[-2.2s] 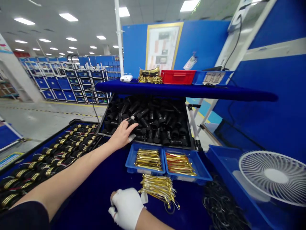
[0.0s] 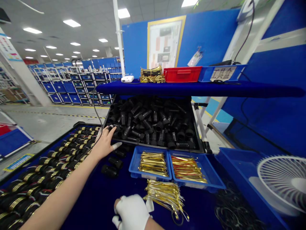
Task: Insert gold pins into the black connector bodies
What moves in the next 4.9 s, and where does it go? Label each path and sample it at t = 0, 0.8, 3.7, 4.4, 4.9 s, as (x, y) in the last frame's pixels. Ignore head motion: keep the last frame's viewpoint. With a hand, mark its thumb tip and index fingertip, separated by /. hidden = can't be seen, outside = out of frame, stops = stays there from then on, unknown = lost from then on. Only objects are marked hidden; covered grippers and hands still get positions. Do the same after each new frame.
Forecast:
black ribbed connector body: hidden (161, 206) outside (109, 164) (116, 178)
left hand: (120, 143)/(116, 129) (118, 160)/(119, 150) outside (107, 159)/(117, 157) (118, 173)/(125, 180)

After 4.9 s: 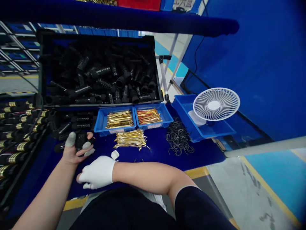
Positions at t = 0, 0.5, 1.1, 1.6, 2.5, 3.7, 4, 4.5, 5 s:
black ribbed connector body: (81, 141) (83, 140) (81, 144) (90, 155) (112, 158) (115, 174) (118, 175) (125, 170) (114, 162)
gold pin with white wire: hidden hidden hidden (131, 156) (123, 152) (132, 172) (133, 186) (103, 191) (98, 190)
left hand: (75, 134)/(89, 138) (77, 131)/(90, 137) (80, 136)/(93, 139) (87, 145)/(95, 145) (107, 143)/(119, 146) (116, 159)/(123, 164) (118, 162)/(128, 159) (123, 162)/(125, 161) (119, 161)/(121, 161)

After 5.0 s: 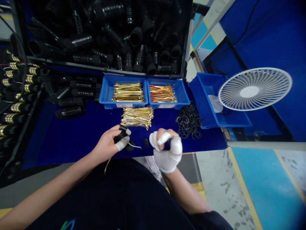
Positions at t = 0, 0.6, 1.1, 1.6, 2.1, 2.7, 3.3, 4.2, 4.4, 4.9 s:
black ribbed connector body: (124, 138) (125, 139) (99, 133) (95, 123) (96, 118) (101, 117) (97, 116) (87, 117) (86, 116) (67, 122)
gold pin with white wire: (109, 162) (109, 160) (95, 118) (105, 108) (110, 110) (114, 111) (110, 109) (99, 107) (99, 106) (81, 112)
gold pin with black wire: hidden hidden hidden hidden hidden (113, 94) hidden hidden hidden (128, 67)
left hand: (130, 138)/(131, 138) (123, 132)/(125, 137) (91, 112)/(106, 123) (89, 111)/(99, 110) (92, 105)/(103, 106) (95, 104)/(106, 106) (91, 104)/(101, 105) (77, 104)/(88, 104) (76, 104)/(87, 104) (56, 112)/(68, 109)
right hand: (169, 138)/(157, 148) (140, 126)/(131, 137) (119, 83)/(118, 83) (120, 67)/(120, 69) (150, 72)/(152, 73) (161, 74)/(165, 77) (150, 79)/(152, 81) (156, 67)/(156, 67) (139, 70)/(134, 59) (136, 96)/(131, 98)

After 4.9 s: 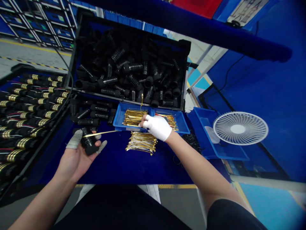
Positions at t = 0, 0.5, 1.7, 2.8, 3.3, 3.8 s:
black ribbed connector body: (88, 142) (84, 144) (129, 143) (123, 150) (121, 149) (114, 119)
gold pin with white wire: (100, 134) (97, 135) hidden (143, 171) (138, 166) (127, 121)
gold pin with black wire: (142, 102) (150, 104) (161, 131) (140, 138) (140, 132) hidden
left hand: (82, 133)/(92, 131) (80, 135)/(90, 133) (138, 150)/(143, 132) (129, 145)/(143, 148) (128, 138)/(142, 144) (125, 117)/(125, 111)
right hand: (145, 124)/(140, 125) (159, 97)/(157, 93) (168, 121)/(170, 121) (143, 133)/(138, 134) (151, 134)/(143, 129) (184, 127)/(185, 128)

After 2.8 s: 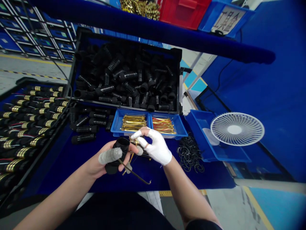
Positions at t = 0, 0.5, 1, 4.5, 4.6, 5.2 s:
black ribbed connector body: (118, 155) (116, 154) (109, 125) (144, 171) (143, 166) (141, 170)
gold pin with white wire: (137, 175) (133, 170) (122, 126) (152, 168) (146, 169) (133, 176)
gold pin with black wire: (135, 142) (136, 137) hidden (154, 159) (150, 161) (137, 170)
left hand: (122, 149)/(137, 152) (123, 143)/(137, 148) (119, 122)/(121, 116) (144, 159)/(148, 153) (140, 157)/(146, 152) (146, 166)/(146, 163)
right hand: (138, 137)/(134, 138) (147, 138)/(139, 134) (177, 129)/(177, 131) (145, 164)/(148, 163) (147, 162)/(149, 165) (145, 172)/(147, 176)

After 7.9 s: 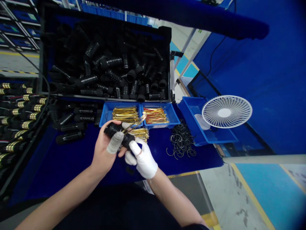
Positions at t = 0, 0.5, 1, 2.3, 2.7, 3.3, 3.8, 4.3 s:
black ribbed connector body: (120, 135) (99, 143) (108, 147) (113, 143) (110, 147) (129, 154) (130, 159) (123, 156)
gold pin with white wire: (134, 126) (121, 135) (109, 142) (113, 148) hidden hidden hidden hidden
gold pin with black wire: (134, 123) (121, 132) (110, 140) (113, 146) hidden hidden hidden hidden
gold pin with red wire: hidden hidden hidden (127, 145) (130, 143) (137, 164) (112, 184) (115, 177)
left hand: (123, 133)/(119, 123) (107, 129)/(108, 126) (109, 133)/(118, 134) (128, 147)/(121, 136) (113, 135)/(122, 135) (127, 149)/(133, 142) (136, 160)/(135, 150) (129, 153)/(126, 149)
right hand: (131, 142)/(123, 149) (139, 141)/(131, 136) (148, 108)/(148, 110) (121, 149)/(126, 150) (143, 132)/(143, 130) (135, 151)/(139, 155) (137, 153)/(139, 156) (170, 146)/(158, 160)

